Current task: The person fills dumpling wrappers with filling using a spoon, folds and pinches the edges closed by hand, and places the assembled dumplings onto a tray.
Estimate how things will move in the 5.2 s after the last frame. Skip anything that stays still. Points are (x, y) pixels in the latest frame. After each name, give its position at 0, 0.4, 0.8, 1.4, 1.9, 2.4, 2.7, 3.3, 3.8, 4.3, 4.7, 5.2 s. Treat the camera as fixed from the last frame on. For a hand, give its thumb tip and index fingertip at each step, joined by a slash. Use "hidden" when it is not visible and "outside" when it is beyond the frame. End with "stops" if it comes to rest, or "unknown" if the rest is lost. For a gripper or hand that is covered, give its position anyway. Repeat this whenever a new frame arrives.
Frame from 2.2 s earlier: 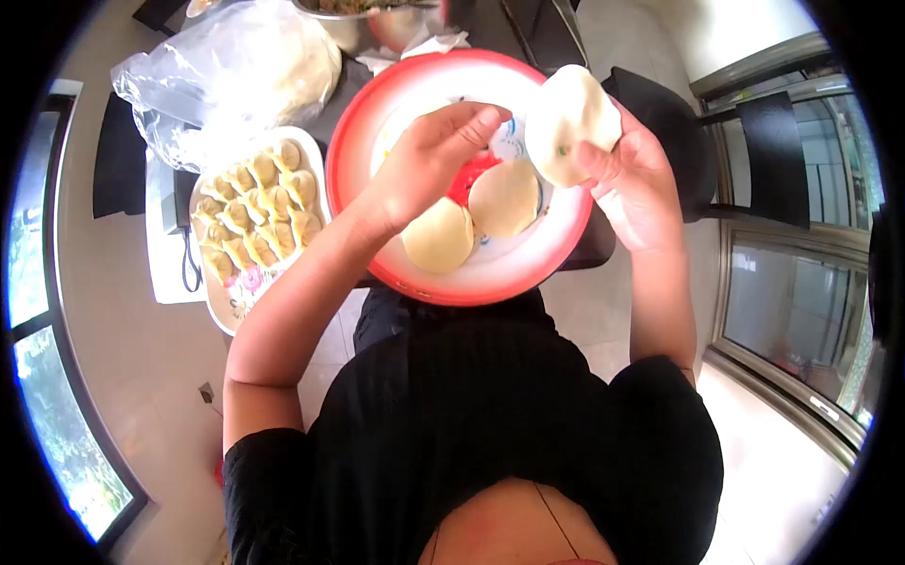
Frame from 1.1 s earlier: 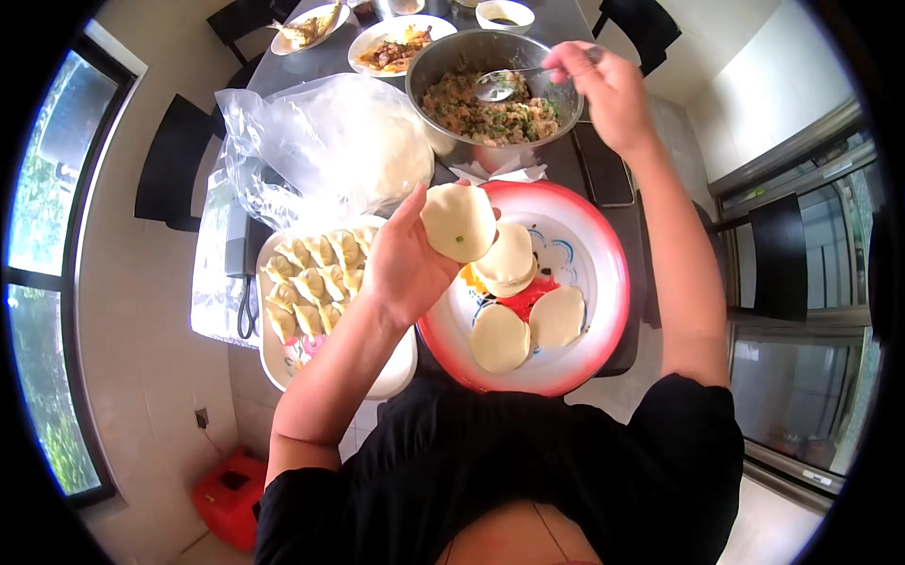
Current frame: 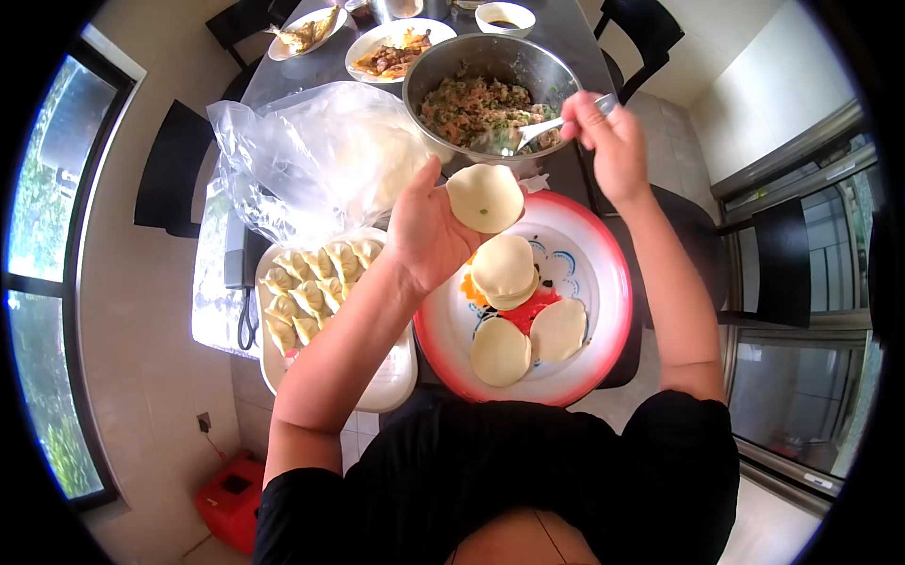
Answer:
round dumpling wrapper (dumpling): (484, 198) (484, 200) (480, 203) (487, 205) (502, 242) (502, 269) (499, 268) (508, 287) (491, 282) (471, 221) (465, 211) (465, 204)
metal spoon: (540, 129) (519, 115) (543, 113) (547, 107) (541, 229) (555, 275) (597, 219) (550, 263) (593, 213) (534, 122) (524, 137) (544, 135)
left hand: (434, 157)/(504, 170) (434, 158)/(503, 172) (432, 163)/(498, 170) (440, 165)/(505, 172) (440, 178)/(521, 194) (450, 204)/(530, 223) (451, 206)/(523, 225) (460, 221)/(529, 238) (446, 224)/(507, 237) (426, 185)/(488, 191) (418, 176)/(484, 180) (418, 167)/(482, 172)
right hand: (579, 96)/(562, 119) (569, 94)/(553, 112) (575, 121)/(573, 130) (616, 120)/(589, 120) (593, 279)/(585, 276) (619, 324)/(609, 318) (678, 284)/(658, 273) (624, 202)/(600, 218) (663, 173)/(637, 180) (573, 114)/(565, 126) (568, 123)/(563, 146) (587, 111)/(568, 128)

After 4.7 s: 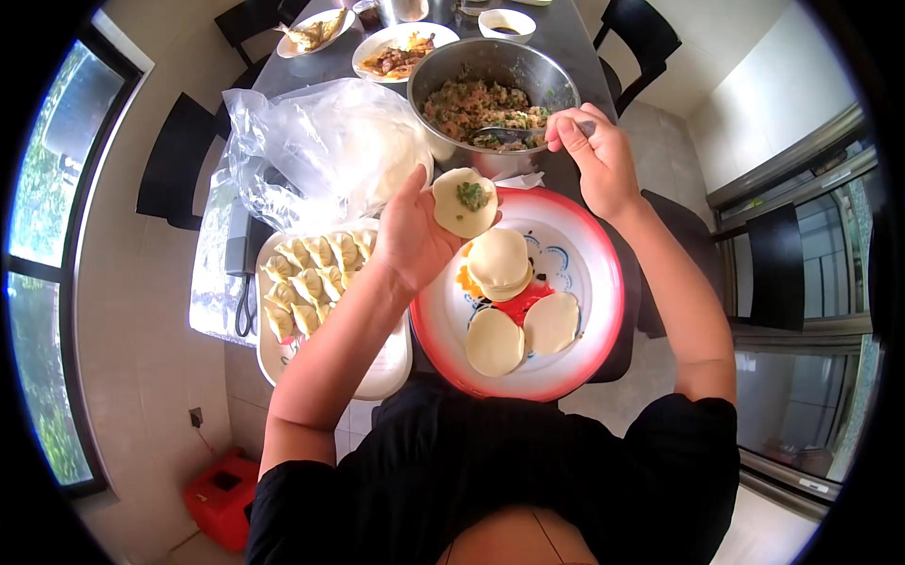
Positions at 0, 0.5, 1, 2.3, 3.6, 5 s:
round dumpling wrapper (dumpling): (464, 202) (464, 195) (470, 195) (489, 215) (465, 199) (480, 220)
metal spoon: (520, 131) (539, 130) (542, 116) (533, 189) (531, 128) (530, 193)
left hand: (420, 167)/(482, 174) (420, 159)/(480, 165) (419, 155)/(485, 164) (437, 161)/(511, 180) (423, 161)/(484, 171) (432, 170)/(503, 179)
right hand: (561, 119)/(557, 142) (579, 109)/(563, 126) (615, 100)/(595, 105) (635, 195)/(619, 212) (586, 100)/(567, 120) (636, 228)/(607, 234)

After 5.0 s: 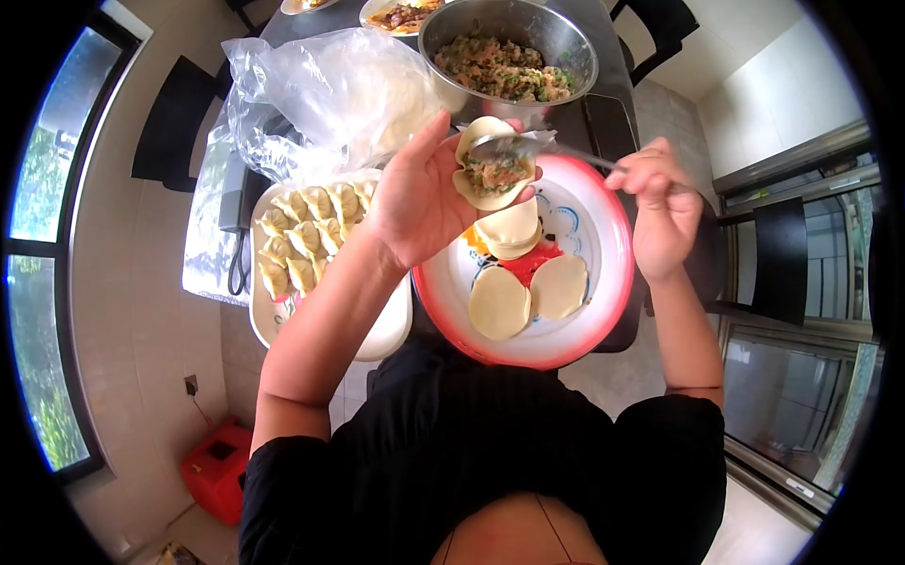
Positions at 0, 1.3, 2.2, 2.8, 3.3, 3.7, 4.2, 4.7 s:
round dumpling wrapper (dumpling): (493, 167) (490, 221) (498, 263) (490, 253) (513, 267) (517, 273) (513, 282) (526, 274)
metal spoon: (544, 147) (541, 99) stops
left hand: (444, 112)/(519, 126) (470, 189)/(515, 185) (488, 250)/(506, 212) (521, 271)/(524, 230) (502, 262)/(521, 236) (517, 280)/(530, 257) (524, 300)/(525, 232) (504, 266)/(519, 248)
right hand: (661, 182)/(629, 189) (513, 263)/(505, 243) (505, 268)/(509, 237) (527, 247)/(527, 226) (521, 304)/(541, 265) (531, 295)/(547, 268) (524, 312)/(534, 270) (548, 278)/(554, 252)

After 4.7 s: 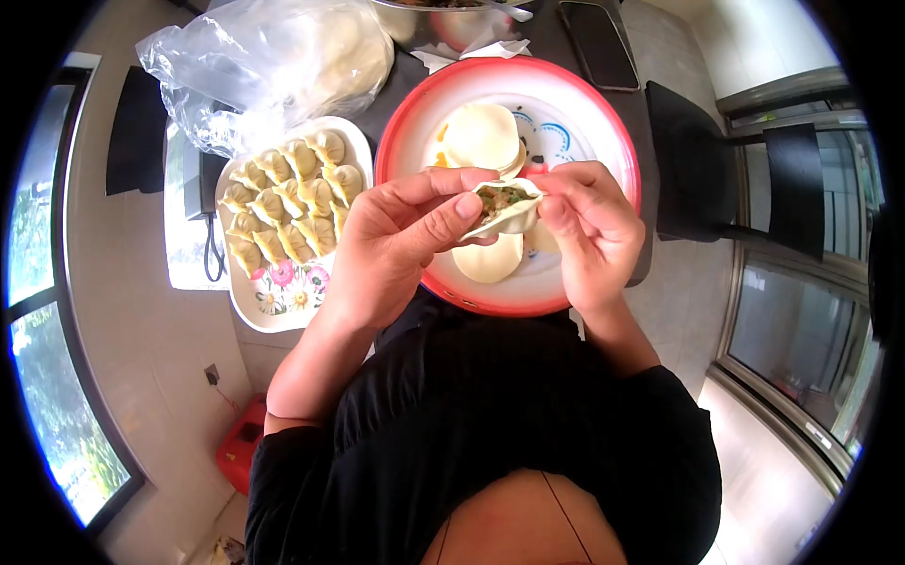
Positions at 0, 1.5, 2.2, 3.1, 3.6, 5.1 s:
round dumpling wrapper (dumpling): (501, 208) (526, 202) (531, 211) (531, 197) (522, 198) (512, 173)
left hand: (467, 200)/(490, 176) (497, 230)/(515, 191) (502, 221)/(516, 199) (501, 217)/(519, 194) (511, 235)/(519, 194) (501, 203)/(502, 162)
right hand: (531, 210)/(534, 175) (530, 220)/(535, 194) (532, 217)/(526, 180) (536, 207)/(533, 175) (548, 207)/(539, 196) (535, 178)/(527, 165)

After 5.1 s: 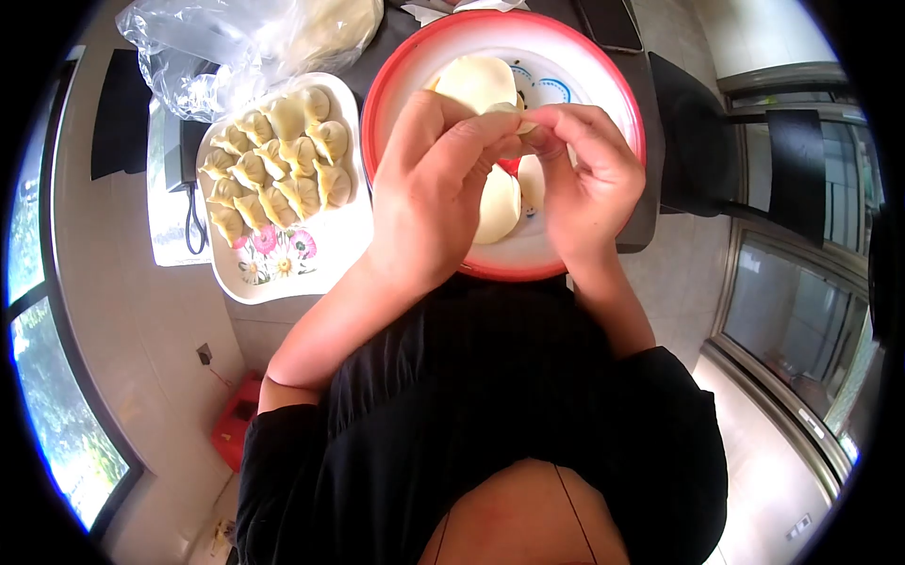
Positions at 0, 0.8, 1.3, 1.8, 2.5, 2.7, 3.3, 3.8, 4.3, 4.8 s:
round dumpling wrapper (dumpling): (512, 121) (474, 147) (392, 187) (235, 289) (215, 292) (235, 277) (242, 263) stops
round dumpling wrapper: (532, 181) (532, 181) (532, 181) (532, 181) (532, 181) (532, 181) (532, 181) (532, 181) (532, 181) (560, 177)
left hand: (501, 149)/(501, 103) (350, 101)/(482, 104) (271, 168)/(391, 145) (159, 280)/(228, 241) (145, 280)/(211, 254) (136, 307)/(160, 267) (186, 300)/(182, 280) (228, 276)/(226, 259) (474, 201)/(477, 149) (483, 195)/(489, 157)
right hand: (537, 127)/(529, 109) (491, 146)/(477, 118) (377, 204)/(354, 163) (225, 290)/(210, 309) (204, 292)/(207, 293) (223, 281)/(221, 280) (186, 284)/(184, 274) (516, 157)/(518, 132) (524, 201)/(534, 174) (573, 167)/(583, 143)

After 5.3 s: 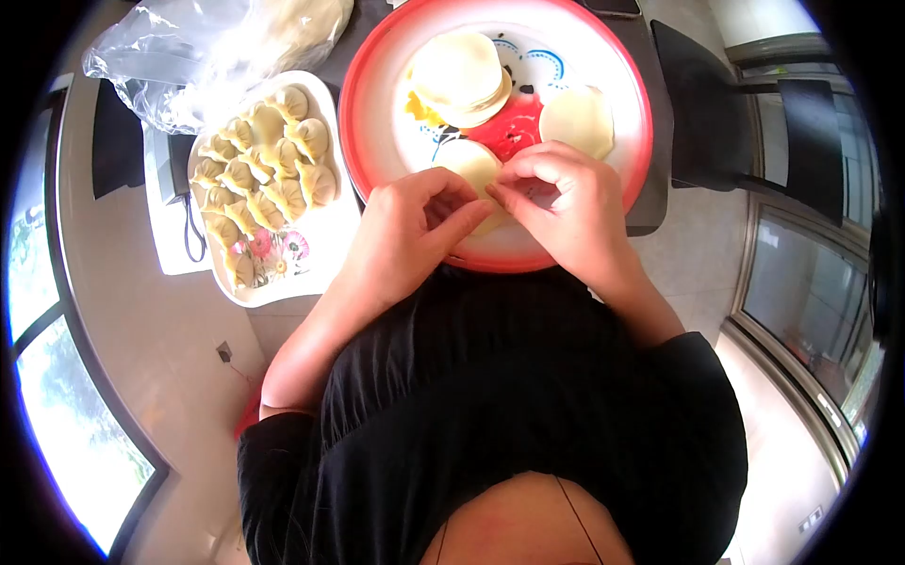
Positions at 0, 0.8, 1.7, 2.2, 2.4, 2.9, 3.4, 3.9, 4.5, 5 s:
round dumpling wrapper: (470, 177) (469, 189) (464, 193) (421, 188) (429, 184) (438, 174) (466, 175) (440, 182) (376, 163) (439, 194)
round dumpling wrapper: hidden hidden (494, 189) (560, 31) (531, 48) stops
round dumpling wrapper: hidden hidden hidden hidden hidden hidden hidden (509, 138) (574, 172) (496, 223)
left hand: (483, 213)/(466, 200) (475, 211)/(471, 204) (445, 195)/(451, 208) (351, 188)/(382, 171) (363, 178)/(395, 166) (414, 174)/(429, 180) (463, 211)/(460, 204) (393, 181)/(399, 195) (297, 166)/(323, 154) (411, 236)/(392, 183)
right hand: (503, 184)/(510, 174) (493, 194)/(494, 141) (516, 170)/(528, 102) (616, 13)/outside (592, 5)/outside (454, 207)/(446, 160) (471, 186)/(465, 177) (576, 113)/(542, 96) (643, 128)/(610, 113) (459, 174)/(431, 105)

